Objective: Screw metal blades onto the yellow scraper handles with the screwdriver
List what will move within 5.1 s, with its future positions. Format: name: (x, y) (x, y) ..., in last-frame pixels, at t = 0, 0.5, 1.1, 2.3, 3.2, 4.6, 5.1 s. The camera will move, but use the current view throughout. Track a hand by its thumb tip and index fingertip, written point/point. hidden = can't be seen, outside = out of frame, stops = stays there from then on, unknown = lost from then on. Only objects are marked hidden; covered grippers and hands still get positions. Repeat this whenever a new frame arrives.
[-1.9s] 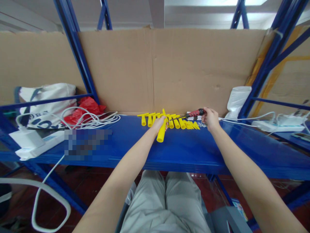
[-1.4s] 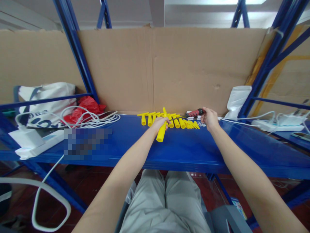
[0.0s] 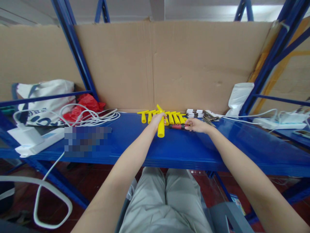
yellow T-shaped scraper handle: (161, 123) (161, 122) (160, 122) (160, 122) (164, 126) stops
left hand: (166, 116)/(165, 116) (164, 114)/(163, 114) (160, 113)/(160, 113) (161, 113)/(160, 114) (171, 119)/(171, 119) (177, 118)/(179, 120) (171, 116)/(174, 116)
right hand: (185, 128)/(185, 125) (170, 131)/(167, 129) (164, 129)/(162, 128) (177, 124)/(178, 125) (204, 124)/(204, 123) (180, 113)/(179, 117) (196, 113)/(192, 114)

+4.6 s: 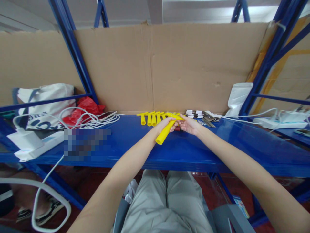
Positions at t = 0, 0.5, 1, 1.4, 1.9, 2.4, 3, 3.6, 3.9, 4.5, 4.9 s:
red and black screwdriver: (177, 129) (177, 129) (177, 129) (177, 129) (177, 129) (176, 128) (178, 121) (191, 109) stops
left hand: (176, 119)/(178, 122) (170, 117)/(173, 117) (171, 118)/(173, 118) (170, 118)/(173, 118) (171, 120)/(170, 117) (169, 121)/(164, 115) (169, 120)/(163, 114) (168, 121)/(163, 115) (169, 121)/(165, 115) stops
right hand: (179, 114)/(178, 119) (196, 114)/(191, 115) (203, 116)/(198, 117) (204, 114)/(200, 115) (192, 114)/(194, 116) (183, 131)/(185, 130) (184, 116)/(189, 117) (202, 99)/(206, 105) stops

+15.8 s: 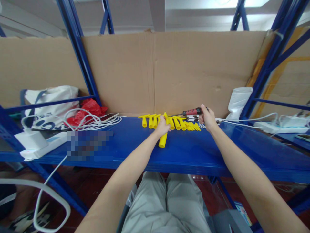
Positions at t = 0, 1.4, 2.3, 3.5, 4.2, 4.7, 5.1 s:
yellow T-shaped scraper handle: (164, 133) (164, 133) (164, 133) (164, 133) (167, 134) (171, 136) (170, 136)
red and black screwdriver: (191, 112) (190, 112) (191, 112) hidden (175, 133) stops
left hand: (169, 126)/(167, 118) (168, 125)/(166, 118) (169, 125)/(167, 118) (169, 126)/(168, 117) (173, 126)/(173, 118) (179, 129)/(179, 121) (177, 129)/(177, 121)

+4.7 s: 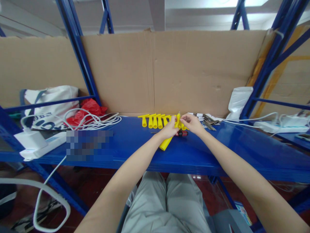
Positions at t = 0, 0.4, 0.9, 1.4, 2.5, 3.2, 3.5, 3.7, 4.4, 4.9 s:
yellow T-shaped scraper handle: (170, 135) (170, 136) (168, 133) (169, 131) (171, 129) (170, 129) (161, 124) (161, 125) (162, 126) (163, 126)
left hand: (178, 129)/(179, 121) (177, 128)/(177, 121) (176, 123)/(171, 118) (175, 122)/(173, 117) (178, 123)/(184, 120) (176, 121)/(181, 118) (162, 115)/(167, 114) (161, 117)/(164, 114) stops
right hand: (180, 119)/(180, 120) (182, 119)/(182, 120) (206, 125)/(207, 127) (202, 118)/(201, 121) (181, 119)/(181, 120) (183, 120)/(181, 119) (183, 125)/(183, 128) (182, 125)/(181, 128) (172, 121)/(172, 121) (171, 122)/(172, 121)

